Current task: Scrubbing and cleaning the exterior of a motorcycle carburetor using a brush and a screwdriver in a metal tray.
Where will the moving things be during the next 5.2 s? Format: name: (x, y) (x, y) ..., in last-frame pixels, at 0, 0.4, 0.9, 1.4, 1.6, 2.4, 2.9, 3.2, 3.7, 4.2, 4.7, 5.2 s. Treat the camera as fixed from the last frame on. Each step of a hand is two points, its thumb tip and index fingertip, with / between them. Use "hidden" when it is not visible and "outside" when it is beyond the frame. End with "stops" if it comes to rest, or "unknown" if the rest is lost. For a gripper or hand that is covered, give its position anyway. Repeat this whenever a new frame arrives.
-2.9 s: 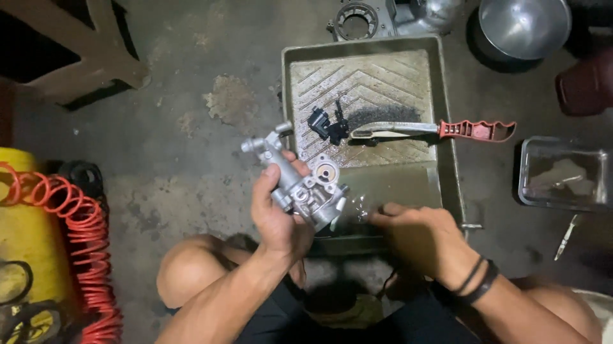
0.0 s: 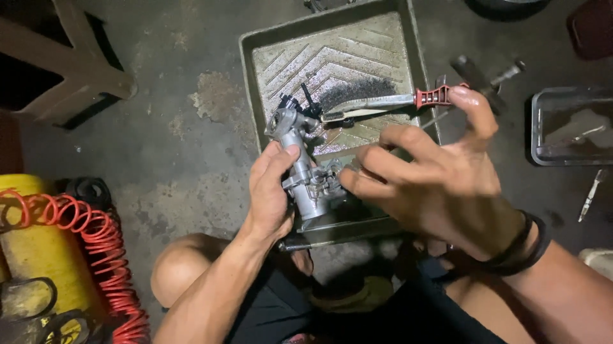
T-handle screwdriver: (443, 117) (444, 121) (441, 126) (445, 131) (440, 142) (484, 160) (423, 184) (414, 188) (418, 186) (411, 191) (420, 205) (420, 197)
left hand: (297, 151)/(296, 157) (299, 153)/(300, 156) (303, 155)/(303, 157) (300, 154)/(303, 153) (298, 153)/(300, 152) (293, 156)/(305, 148) (291, 152)/(312, 158) (286, 153)/(308, 157) (288, 155)/(300, 162) (289, 157)/(296, 166) (293, 156)/(299, 153) (293, 147)/(306, 149)
right hand: (361, 157)/(354, 165) (360, 158)/(357, 172) (367, 159)/(359, 168) (374, 153)/(349, 173) (398, 171)/(351, 179) (392, 171)/(366, 177) (372, 186)/(334, 185) (364, 190)/(351, 190) (345, 207)/(387, 197) (350, 206)/(348, 191) (354, 202)/(339, 205) (359, 189)/(343, 179)

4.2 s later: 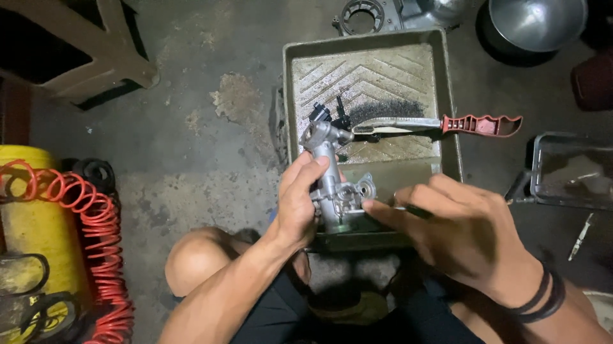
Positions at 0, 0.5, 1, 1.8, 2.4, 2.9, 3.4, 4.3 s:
silver carburetor body: (330, 178) (330, 178) (339, 175) (337, 167) (329, 164) (327, 164) (331, 161) (324, 161)
T-handle screwdriver: (443, 205) (455, 218) (451, 211) (458, 200) (447, 188) (441, 191) (420, 190) (396, 205)
left hand: (325, 162)/(329, 171) (328, 162)/(331, 159) (327, 153)/(337, 157) (316, 147)/(341, 148) (305, 151)/(313, 149) (296, 150)/(312, 140) (304, 154)/(316, 143) (306, 146)/(320, 146)
right hand: (380, 213)/(381, 200) (390, 209)/(376, 210) (392, 199)/(378, 188) (415, 210)/(397, 189) (419, 191)/(407, 169) (442, 191)/(424, 172) (425, 196)/(418, 186) (404, 212)/(392, 201)

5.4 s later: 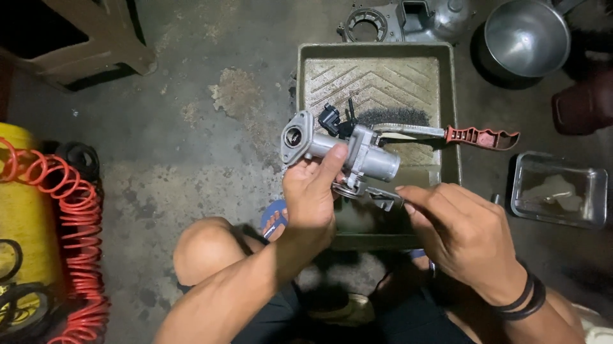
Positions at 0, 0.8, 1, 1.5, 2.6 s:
silver carburetor body: (343, 155) (345, 158) (344, 160) (341, 158) (328, 164)
T-handle screwdriver: (407, 200) (398, 199) (397, 202) (422, 181) (611, 177)
left hand: (341, 150)/(337, 146) (356, 156)/(344, 147) (356, 157)/(343, 148) (365, 166)/(348, 156) (327, 159)/(346, 143)
right hand: (410, 207)/(403, 194) (399, 210)/(392, 195) (400, 211)/(391, 196) (431, 191)/(422, 179) (610, 167)/outside

